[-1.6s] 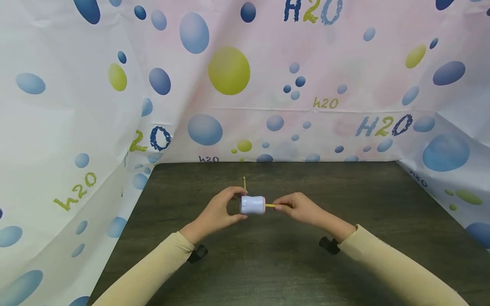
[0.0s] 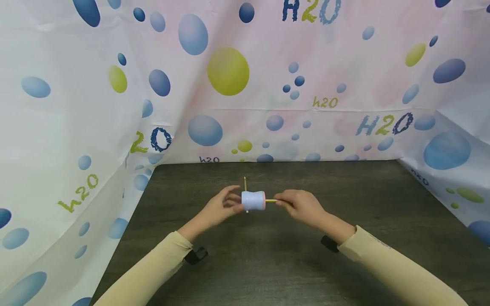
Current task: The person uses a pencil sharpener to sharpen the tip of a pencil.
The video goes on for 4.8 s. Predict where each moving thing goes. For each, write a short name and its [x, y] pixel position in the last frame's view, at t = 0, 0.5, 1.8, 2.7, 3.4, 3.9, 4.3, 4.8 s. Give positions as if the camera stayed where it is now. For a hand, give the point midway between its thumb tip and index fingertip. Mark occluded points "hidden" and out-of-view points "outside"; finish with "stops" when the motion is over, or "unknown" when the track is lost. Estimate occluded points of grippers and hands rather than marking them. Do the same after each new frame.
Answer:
light blue pencil sharpener with pink end: [253, 201] [254, 211] [256, 208] [255, 210] [254, 211] [255, 214] [254, 213] [257, 217]
yellow pencil with white eraser: [289, 201] [289, 206] [291, 204] [289, 203] [290, 212] [289, 206] [290, 207] [291, 221]
left hand: [244, 197] [248, 209] [250, 209] [247, 209] [248, 215] [249, 213] [249, 214] [249, 219]
right hand: [274, 203] [274, 206] [277, 207] [278, 205] [275, 215] [275, 207] [277, 210] [277, 223]

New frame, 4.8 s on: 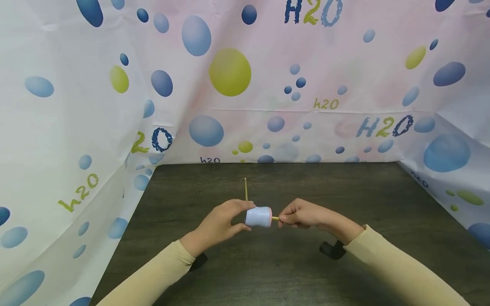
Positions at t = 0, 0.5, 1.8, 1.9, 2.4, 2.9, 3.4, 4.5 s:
light blue pencil sharpener with pink end: [259, 217] [258, 204] [260, 205] [257, 209] [259, 209] [258, 206] [256, 206] [253, 207]
yellow pencil with white eraser: [292, 221] [293, 204] [294, 204] [293, 205] [293, 208] [292, 206] [291, 202] [286, 204]
left hand: [251, 219] [248, 200] [245, 198] [246, 205] [253, 214] [251, 200] [250, 208] [246, 206]
right hand: [279, 223] [276, 206] [278, 206] [278, 207] [279, 214] [278, 210] [280, 204] [273, 207]

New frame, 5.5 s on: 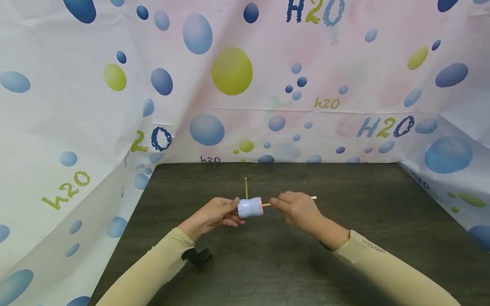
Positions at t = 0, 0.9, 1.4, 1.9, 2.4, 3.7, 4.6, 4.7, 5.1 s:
light blue pencil sharpener with pink end: [250, 207] [252, 204] [255, 209] [255, 201] [256, 209] [258, 211] [259, 213] [259, 212] [258, 203]
yellow pencil with white eraser: [285, 202] [287, 199] [289, 205] [290, 203] [290, 203] [292, 211] [293, 213] [293, 213] [292, 200]
left hand: [243, 205] [242, 203] [247, 211] [248, 201] [251, 211] [252, 213] [251, 217] [252, 216] [251, 202]
right hand: [274, 203] [275, 202] [274, 209] [274, 205] [275, 208] [275, 213] [276, 215] [276, 216] [277, 206]

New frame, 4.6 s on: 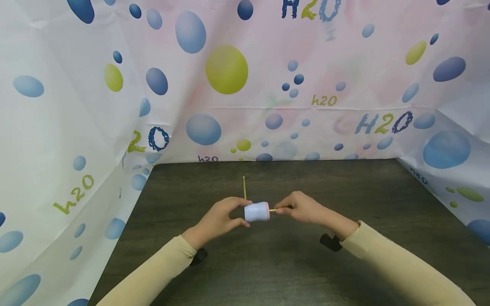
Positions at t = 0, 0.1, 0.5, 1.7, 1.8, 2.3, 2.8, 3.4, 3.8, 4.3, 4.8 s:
light blue pencil sharpener with pink end: [257, 212] [257, 211] [256, 202] [254, 207] [254, 207] [256, 213] [252, 209] [250, 215] [249, 213] [233, 194] [234, 196]
yellow pencil with white eraser: [291, 211] [291, 211] [289, 198] [289, 205] [290, 203] [291, 214] [288, 205] [286, 212] [287, 212] [303, 204] [302, 203]
left hand: [250, 216] [250, 215] [249, 201] unknown
right hand: [274, 213] [274, 214] [275, 204] [272, 207] [273, 206] [272, 214] [272, 208] [270, 216] [272, 216] [290, 205] [288, 204]

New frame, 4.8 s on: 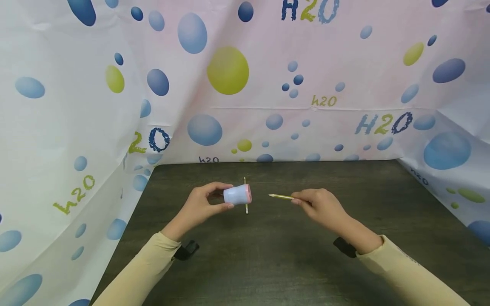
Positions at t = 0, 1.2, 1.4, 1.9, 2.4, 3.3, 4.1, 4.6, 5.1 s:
light blue pencil sharpener with pink end: [237, 195] [223, 195] [222, 194] [222, 195] [222, 195] [220, 196] [222, 197] [223, 197] [225, 205]
yellow pencil with white eraser: [305, 201] [305, 182] [303, 177] [295, 169] [293, 168] [288, 176] [281, 187] [279, 189] [280, 195]
left hand: [232, 197] [216, 199] [215, 198] [215, 199] [215, 199] [213, 199] [214, 199] [215, 201] [218, 208]
right hand: [292, 202] [293, 182] [291, 176] [285, 167] [283, 164] [283, 170] [277, 182] [276, 184] [277, 190]

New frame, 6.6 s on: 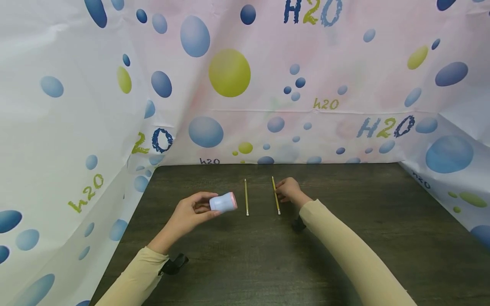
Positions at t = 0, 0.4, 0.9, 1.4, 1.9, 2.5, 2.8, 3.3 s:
right hand: [275, 190] [275, 189] [283, 185] [289, 189] [291, 196] [285, 203] [277, 208] [262, 210]

